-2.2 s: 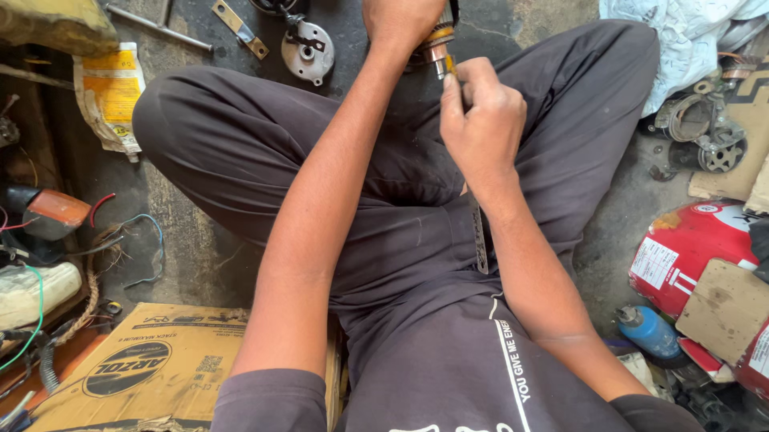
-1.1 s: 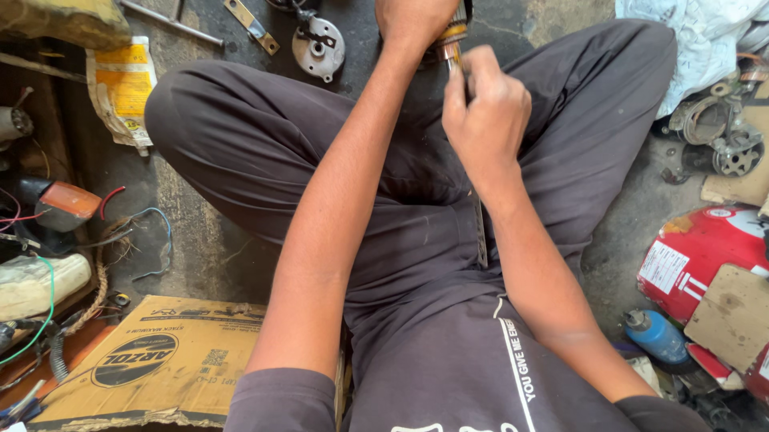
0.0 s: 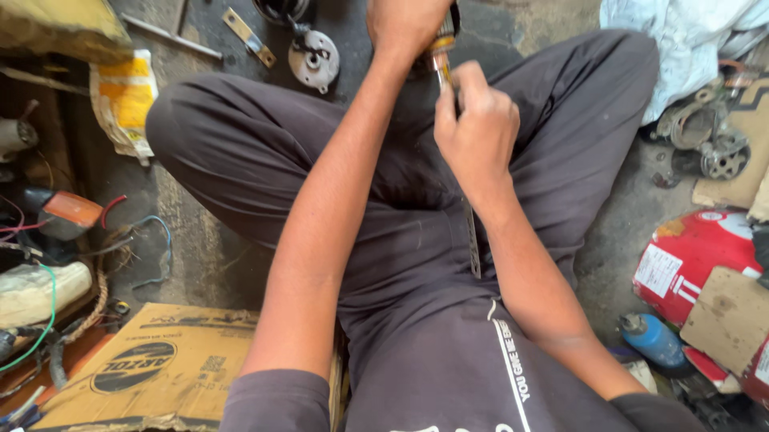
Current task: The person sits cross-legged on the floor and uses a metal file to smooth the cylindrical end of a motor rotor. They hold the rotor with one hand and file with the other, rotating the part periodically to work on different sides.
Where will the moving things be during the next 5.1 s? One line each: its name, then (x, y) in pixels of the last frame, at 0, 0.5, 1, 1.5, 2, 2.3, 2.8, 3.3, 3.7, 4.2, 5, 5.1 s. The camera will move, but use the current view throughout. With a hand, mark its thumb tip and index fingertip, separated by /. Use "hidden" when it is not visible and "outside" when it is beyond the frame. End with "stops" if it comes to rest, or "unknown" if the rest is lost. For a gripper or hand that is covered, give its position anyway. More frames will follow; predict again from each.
left hand: outside/(422, 5) outside outside outside outside outside outside outside outside outside outside outside
right hand: (444, 80)/(453, 83) (447, 88)/(455, 90) (441, 83)/(448, 67) (442, 85)/(447, 72) (443, 85)/(447, 72) (440, 77)/(447, 73) (443, 79)/(447, 72) (442, 79)/(450, 77) (445, 86)/(449, 77) (445, 89)/(450, 80) (443, 84)/(452, 73) (442, 84)/(449, 74)

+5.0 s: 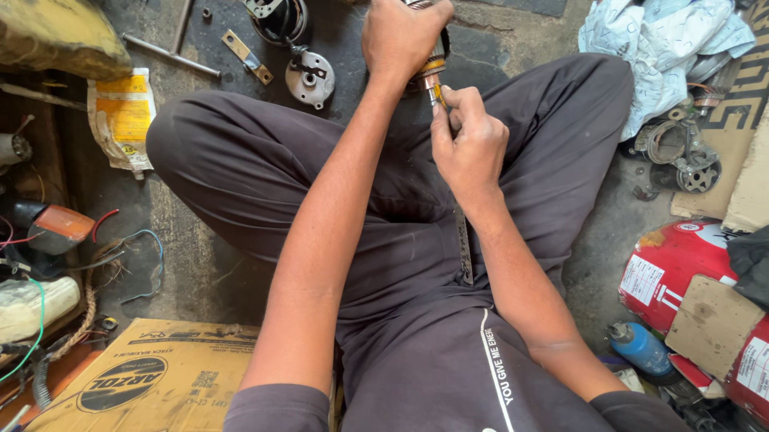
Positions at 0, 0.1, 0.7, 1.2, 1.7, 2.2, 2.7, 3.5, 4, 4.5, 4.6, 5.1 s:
left hand: (441, 7)/(418, 14) (441, 8)/(418, 16) (447, 5)/(418, 17) (444, 1)/(419, 7) (445, 3)/(417, 13) (443, 4)/(406, 5) outside/(411, 7) (444, 4)/(417, 14) (444, 5)/outside (443, 5)/outside stops

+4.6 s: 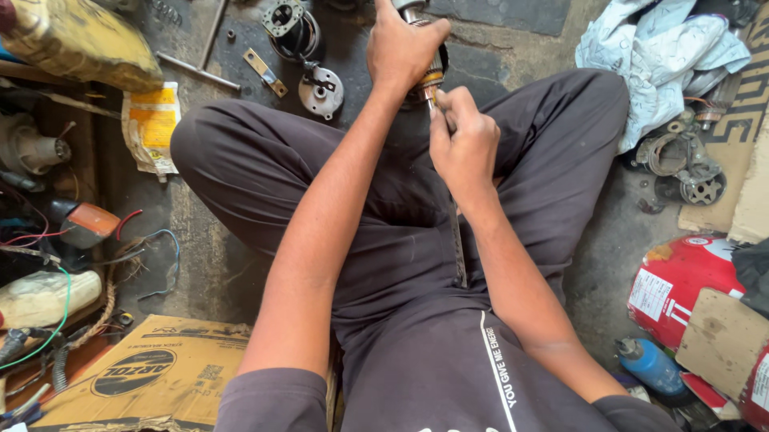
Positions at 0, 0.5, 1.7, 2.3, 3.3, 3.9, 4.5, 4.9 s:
flat metal file blade with yellow tip: (453, 192) (453, 192) (446, 195) (448, 193) (448, 200) (485, 187) (458, 205) (453, 157)
left hand: (441, 23)/(391, 2) (440, 24)/(391, 3) (439, 19)/(397, 12) (439, 22)/(402, 20) unknown
right hand: (437, 110)/(441, 107) (435, 107)/(442, 100) (429, 109)/(434, 106) (430, 110)/(435, 107) (432, 114)/(437, 108) (499, 128)/(495, 110) (464, 184)/(452, 165) (468, 157)/(463, 143)

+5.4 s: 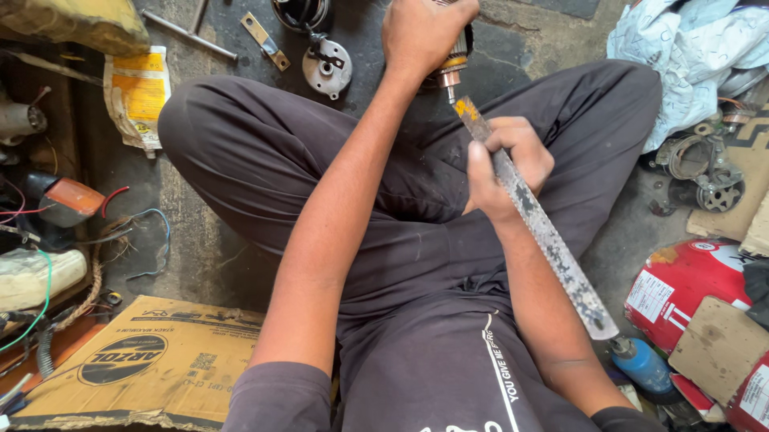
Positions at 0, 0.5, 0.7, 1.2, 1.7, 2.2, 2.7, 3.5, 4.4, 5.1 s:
flat metal file blade with yellow tip: (529, 210) (499, 192) (496, 193) (473, 203) (512, 188) (457, 192) (465, 195) (427, 191) (491, 198) (463, 190)
left hand: (468, 2)/(445, 7) (470, 2)/(445, 7) (469, 0)/(446, 7) outside/(446, 11) outside/(445, 3) outside/(447, 4) outside/(445, 6) outside/(447, 6) (474, 4)/outside outside/(447, 10)
right hand: (478, 140)/(489, 132) (472, 118)/(475, 99) (470, 115)/(471, 98) (452, 106)/(459, 100) (458, 92)/(468, 74) (453, 95)/(457, 89) (454, 105)/(455, 99) (425, 135)/(436, 128) (474, 115)/(494, 74) (449, 115)/(454, 79)

